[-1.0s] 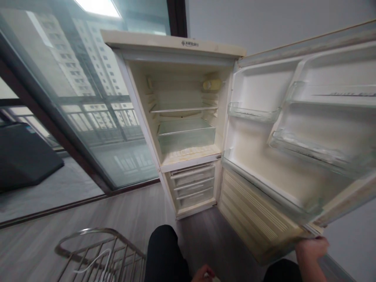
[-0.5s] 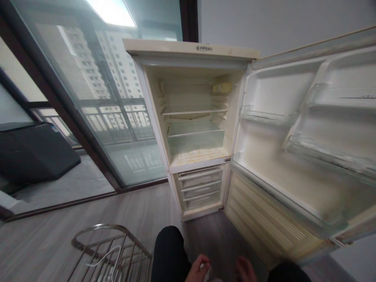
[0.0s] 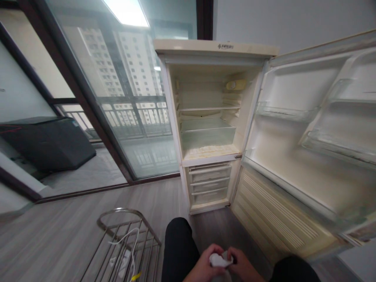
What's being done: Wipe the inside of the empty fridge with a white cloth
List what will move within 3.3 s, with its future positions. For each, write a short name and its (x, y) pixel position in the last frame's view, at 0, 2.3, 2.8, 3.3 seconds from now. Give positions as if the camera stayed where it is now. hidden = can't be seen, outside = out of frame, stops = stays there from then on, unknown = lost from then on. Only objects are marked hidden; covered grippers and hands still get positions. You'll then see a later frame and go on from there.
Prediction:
white cloth: (220, 264) hidden (212, 241) (164, 252)
white cable: (132, 237) hidden (142, 234) (139, 237)

